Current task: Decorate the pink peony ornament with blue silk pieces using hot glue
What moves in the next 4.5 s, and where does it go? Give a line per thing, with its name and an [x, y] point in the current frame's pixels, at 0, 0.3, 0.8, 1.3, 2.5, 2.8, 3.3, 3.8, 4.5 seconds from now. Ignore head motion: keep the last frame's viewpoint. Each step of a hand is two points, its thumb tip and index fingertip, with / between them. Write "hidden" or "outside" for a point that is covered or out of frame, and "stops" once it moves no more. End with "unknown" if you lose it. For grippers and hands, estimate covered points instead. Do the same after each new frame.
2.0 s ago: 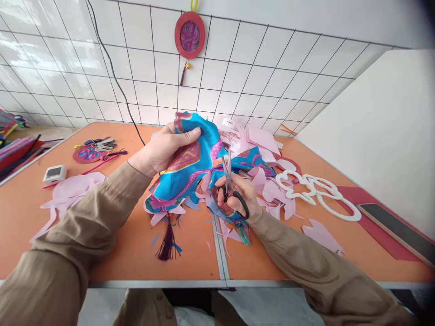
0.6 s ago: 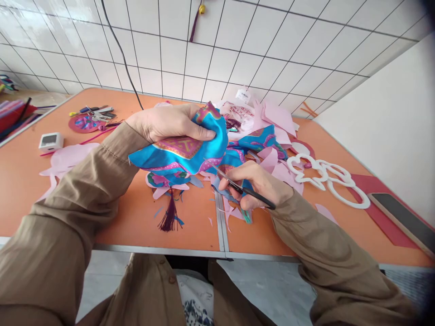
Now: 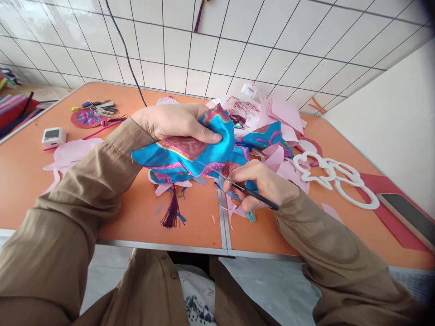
black-handled scissors: [242, 188] [241, 188] [241, 186] [241, 184] [252, 174] [250, 172] [245, 183] [245, 188] [245, 193]
large blue patterned silk piece: [192, 149] [192, 149] [192, 147] [188, 143] [186, 128] [184, 129] [190, 143] [191, 150] [195, 157]
left hand: [209, 118]/[220, 117] [218, 128]/[222, 133] [200, 103]/[215, 109] [211, 131]/[220, 136] [212, 100]/[217, 104] [209, 107]/[214, 110] [220, 130]/[222, 136] [211, 122]/[222, 130] [217, 137]/[231, 136]
right hand: [242, 216]/[227, 195] [240, 218]/[228, 196] [238, 217]/[235, 196] [235, 211]/[234, 194] [266, 208]/[239, 188] [258, 200]/[238, 184] [240, 205]/[231, 191] [248, 216]/[231, 195] [246, 226]/[232, 202]

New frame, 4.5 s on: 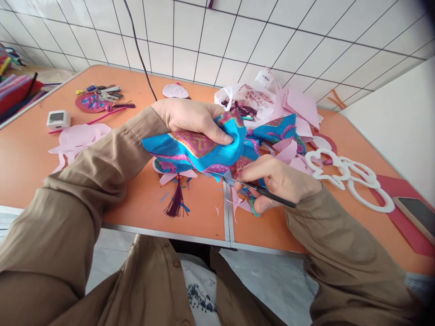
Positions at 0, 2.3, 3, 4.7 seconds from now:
left hand: [227, 125]/[243, 124] [234, 152]/[229, 157] [235, 152]/[234, 159] [231, 151]/[230, 163]
right hand: [253, 219]/[238, 195] [242, 214]/[240, 200] [247, 216]/[243, 200] [244, 215]/[244, 202]

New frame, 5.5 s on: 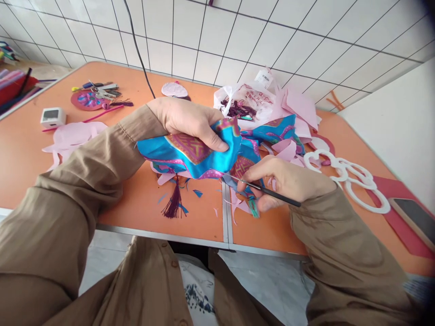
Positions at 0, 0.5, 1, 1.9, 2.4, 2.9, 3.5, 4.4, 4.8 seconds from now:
black-handled scissors: [256, 187] [253, 188] [251, 188] [249, 192] [247, 191] [294, 114] [299, 104] [305, 90] [310, 84]
large blue patterned silk piece: [196, 152] [198, 156] [198, 157] [198, 162] [196, 162] [192, 144] [221, 125] [257, 100] [250, 83]
left hand: [229, 154]/[225, 163] [234, 164]/[232, 169] [233, 166]/[227, 172] [229, 175]/[222, 176] [223, 179]/[221, 174] [227, 150]/[222, 150] [218, 114]/[216, 111] [235, 101]/[232, 108] [238, 85]/[227, 98]
right hand: [249, 212]/[241, 196] [250, 219]/[243, 198] [252, 219]/[244, 201] [249, 220]/[248, 206] [247, 222]/[248, 206] [268, 146]/[264, 125] unknown

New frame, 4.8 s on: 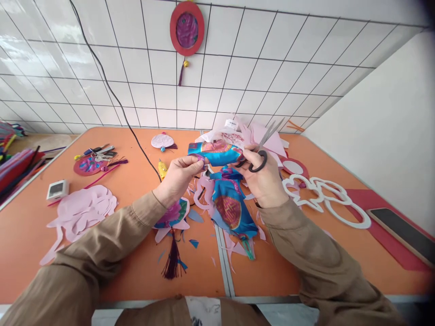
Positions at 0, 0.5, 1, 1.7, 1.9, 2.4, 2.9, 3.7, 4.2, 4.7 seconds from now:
black-handled scissors: [258, 150] [236, 179] [234, 183] [233, 181] [232, 181] [231, 180] [235, 172] [225, 182] stops
large blue patterned silk piece: [217, 153] [209, 150] [216, 159] [220, 165] [220, 165] [220, 166] [217, 170] [221, 166] stops
left hand: [208, 161]/[203, 166] [202, 157]/[193, 160] [207, 164]/[198, 166] [210, 169]/[202, 170] [210, 170]/[201, 170] [211, 171]/[203, 172] [210, 173]/[202, 172] [214, 168]/[204, 170] stops
right hand: [244, 150]/[249, 148] [242, 197]/[228, 191] [237, 198]/[223, 196] [237, 192]/[224, 195] [236, 193]/[223, 196] [233, 190]/[224, 196] [233, 183]/[229, 187] [222, 193]/[217, 192] stops

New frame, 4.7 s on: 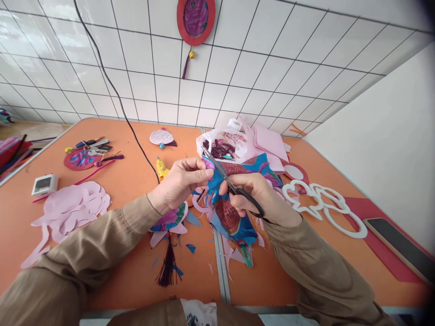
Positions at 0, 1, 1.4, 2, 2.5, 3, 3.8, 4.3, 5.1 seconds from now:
black-handled scissors: [232, 186] [319, 145] [254, 172] [230, 193] [231, 193] [232, 189] [232, 192] [230, 201] [230, 201]
large blue patterned silk piece: [228, 170] [252, 156] [238, 175] [234, 176] [238, 177] stops
small pink and blue silk strip: hidden [257, 128] [209, 168] [148, 189] [161, 207] [164, 208] [160, 208] [162, 207] [172, 224]
left hand: [220, 171]/[205, 174] [261, 142]/[248, 148] [218, 176]/[206, 179] [159, 199]/[150, 195] [166, 213]/[160, 217] [171, 209]/[162, 220] [165, 208]/[158, 217] [167, 211]/[162, 216] [173, 226]/[167, 238]
right hand: [224, 202]/[223, 198] [317, 149]/[287, 153] [238, 178]/[250, 167] [230, 202]/[232, 191] [234, 205]/[230, 190] [231, 200]/[235, 189] [241, 204]/[237, 193] [163, 215]/[170, 217] [179, 225]/[184, 231]

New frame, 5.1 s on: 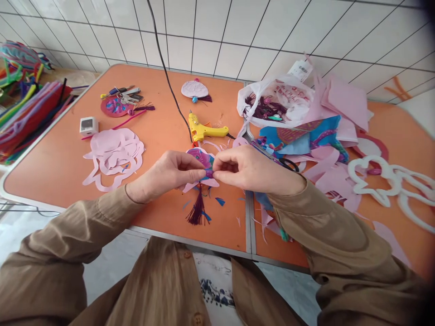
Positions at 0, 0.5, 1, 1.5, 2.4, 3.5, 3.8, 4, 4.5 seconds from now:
small pink and blue silk strip: [208, 171] [204, 170] [190, 186] [189, 185] [190, 186] stops
left hand: [211, 172]/[202, 183] [205, 165]/[197, 177] [193, 190]/[178, 202] [184, 188]/[180, 199] [186, 187]/[188, 199] [187, 189]/[190, 200] [188, 188]/[192, 199] [188, 186]/[193, 199] [192, 199]/[186, 214]
right hand: [215, 175]/[219, 181] [208, 172]/[215, 175] [198, 183]/[202, 187] [199, 182]/[198, 182] [198, 182]/[197, 183] [198, 175]/[200, 183] [199, 175]/[200, 183] [199, 176]/[200, 185] [205, 177]/[201, 183]

